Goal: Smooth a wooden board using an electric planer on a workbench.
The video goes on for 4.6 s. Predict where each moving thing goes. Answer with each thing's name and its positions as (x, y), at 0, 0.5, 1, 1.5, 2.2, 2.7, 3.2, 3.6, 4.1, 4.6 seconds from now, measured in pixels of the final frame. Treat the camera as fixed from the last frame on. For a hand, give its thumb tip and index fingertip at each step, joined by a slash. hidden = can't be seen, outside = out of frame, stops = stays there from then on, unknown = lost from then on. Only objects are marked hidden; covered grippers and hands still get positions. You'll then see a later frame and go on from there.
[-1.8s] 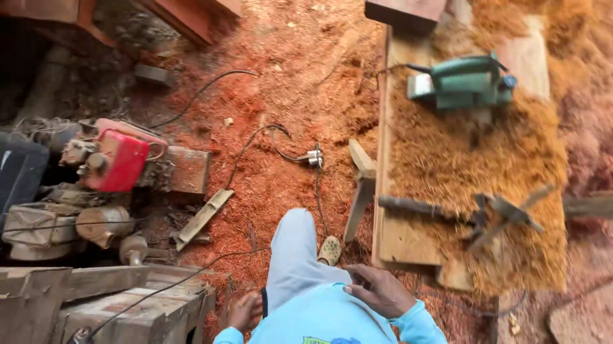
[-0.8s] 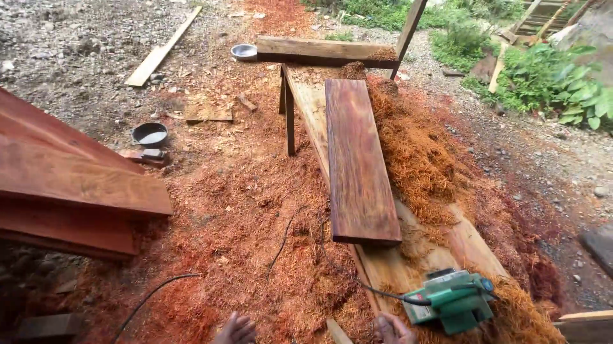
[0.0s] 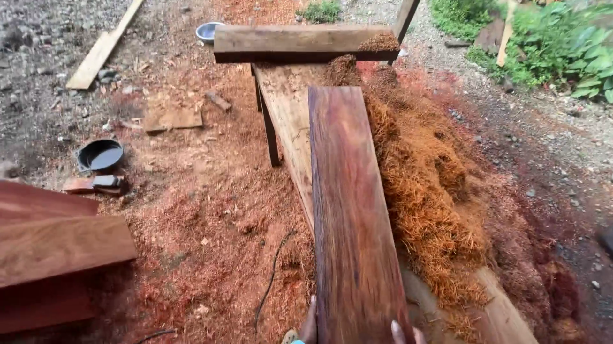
thick reddish-brown wooden board: (351, 205) (336, 186) (325, 132) (325, 128) (336, 132) (339, 132) (341, 130) (353, 135) (363, 161) (378, 180)
left hand: (311, 297)/(321, 298) (269, 236)/(287, 237) (223, 141)/(243, 118) (218, 126)/(244, 110) (233, 120)/(257, 106) (233, 117)/(256, 102) (238, 121)/(259, 106) (261, 120)/(281, 109) (312, 144)/(332, 135) (375, 247)/(373, 201)

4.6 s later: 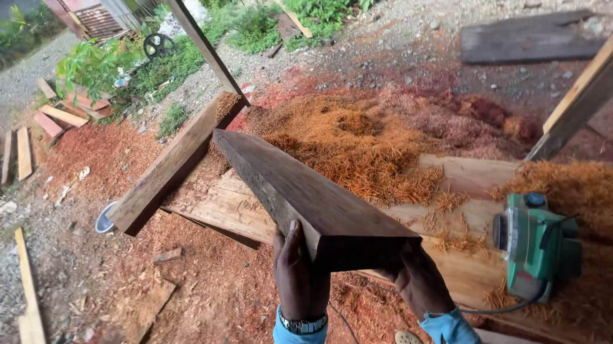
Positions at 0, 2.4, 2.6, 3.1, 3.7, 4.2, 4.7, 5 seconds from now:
thick reddish-brown wooden board: (302, 196) (272, 259) (290, 261) (306, 251) (310, 233) (340, 231) (348, 244) (348, 244)
left hand: (324, 242)/(296, 220) (210, 324)/(225, 304) (233, 331)/(254, 309) outside/(329, 323) (344, 313)/(350, 316) (376, 299)/(385, 302) (374, 313)/(376, 314) (369, 304)/(371, 315)
right hand: (409, 251)/(397, 238) (394, 274)/(384, 254) (411, 311)/(402, 284) (398, 303)/(393, 279) (420, 310)/(423, 295) outside outside outside

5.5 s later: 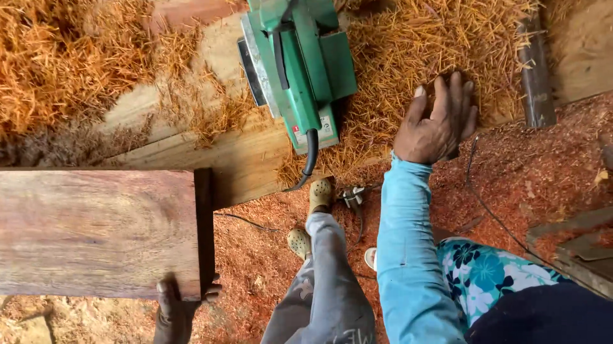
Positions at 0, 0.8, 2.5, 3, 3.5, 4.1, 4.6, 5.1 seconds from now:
thick reddish-brown wooden board: (96, 232) (100, 243) (26, 234) outside outside outside outside outside
green electric planer: (297, 69) (297, 69) (297, 69) (297, 69) (297, 69) (297, 69) (276, 90) (276, 168)
black planer power cord: (297, 184) (297, 184) (297, 184) (297, 184) (297, 184) (297, 184) (297, 184) (387, 213)
left hand: (156, 281)/(195, 261) (158, 287)/(199, 269) (167, 283)/(195, 255) (220, 284)/(198, 260) (190, 289)/(203, 267) (177, 276)/(191, 249) (266, 280)/(259, 268) (258, 285)/(260, 277)

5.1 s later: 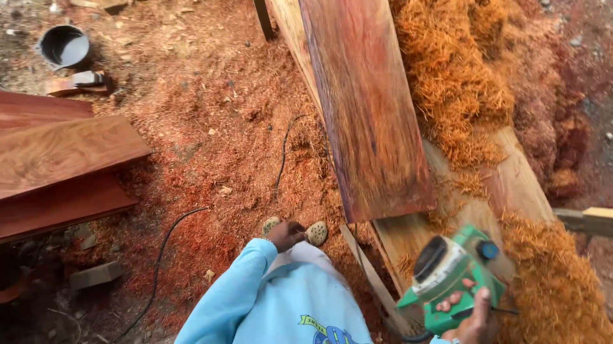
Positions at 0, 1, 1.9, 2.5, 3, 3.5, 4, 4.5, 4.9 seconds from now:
green electric planer: (455, 282) (364, 249) (346, 183) (344, 174) (361, 239) (342, 160) (342, 129) (371, 246) (352, 174)
black planer power cord: (407, 337) (363, 334) hidden hidden (350, 317) (336, 251) (323, 192) (321, 182) (319, 174)
left hand: (306, 237)/(303, 233) (273, 246)/(270, 242) (263, 233)/(262, 232) (264, 238)/(262, 236) (281, 239)/(279, 234) (265, 236)/(263, 234) (265, 229)/(264, 226) (281, 232)/(278, 228) (269, 225)/(267, 225)
right hand: (489, 291)/(467, 283) (368, 271)/(363, 256) (343, 189)/(344, 183) (342, 194)/(346, 184) (361, 275)/(363, 270) (337, 175)/(347, 162) (334, 145)/(351, 132) (368, 283)/(377, 271) (345, 199)/(360, 185)

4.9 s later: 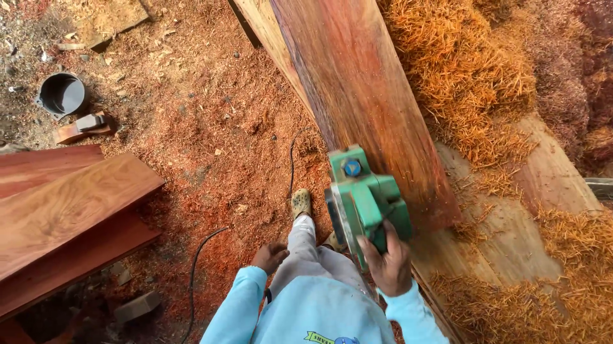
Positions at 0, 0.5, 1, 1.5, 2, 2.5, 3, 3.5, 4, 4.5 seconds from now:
green electric planer: (366, 205) (326, 113) (378, 252) (374, 246) (328, 136) (342, 157) (395, 281) (362, 184) (343, 127) (386, 292)
black planer power cord: (328, 203) (323, 190) (323, 195) (322, 200) (321, 206) hidden hidden hidden (324, 190) hidden
left hand: (289, 253)/(287, 251) (273, 236)/(273, 231) (291, 264)/(289, 260) (288, 252)/(287, 249) (270, 233)/(272, 231) (268, 238)/(270, 237) (291, 248)/(290, 246) (270, 248)/(273, 245) (269, 236)/(271, 233) (293, 255)/(292, 252)
right hand: (362, 238)/(376, 218) (319, 134)/(337, 109) (378, 294)/(391, 285) (372, 281)/(388, 270) (321, 160)/(340, 139) (341, 183)/(352, 162) (403, 319)/(406, 300) (358, 203)/(375, 185) (330, 153)/(355, 128) (378, 328)/(399, 310)

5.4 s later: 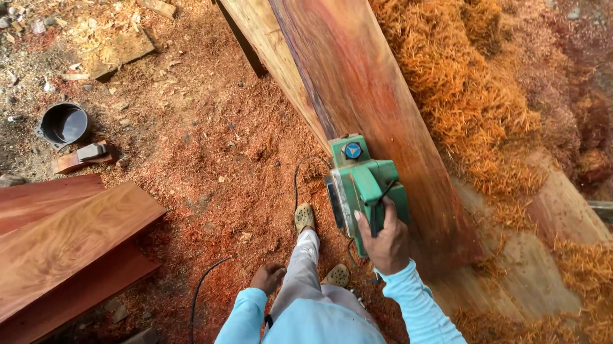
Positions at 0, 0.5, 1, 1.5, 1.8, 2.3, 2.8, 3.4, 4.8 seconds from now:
green electric planer: (367, 193) (327, 105) (296, 22) (398, 230) (445, 336) (424, 277) (379, 166) (342, 84) (385, 233)
black planer power cord: hidden (328, 192) (305, 137) (381, 290) outside (397, 334) (368, 271) (325, 217) (328, 317)
left hand: (286, 270)/(287, 268) (279, 251)/(281, 248) (265, 249)/(267, 247) (290, 273)/(290, 272) (313, 281)/(311, 278) (375, 316)/(387, 309) (346, 303)/(354, 292) (282, 268)/(287, 263) (289, 289)/(293, 283)
right hand: (358, 214)/(377, 196) (321, 119)/(342, 97) (284, 26)/(300, 5) (405, 262)/(414, 239) outside (427, 311)/(441, 290) (373, 180)/(391, 160) (336, 79)/(351, 69) (379, 257)/(394, 237)

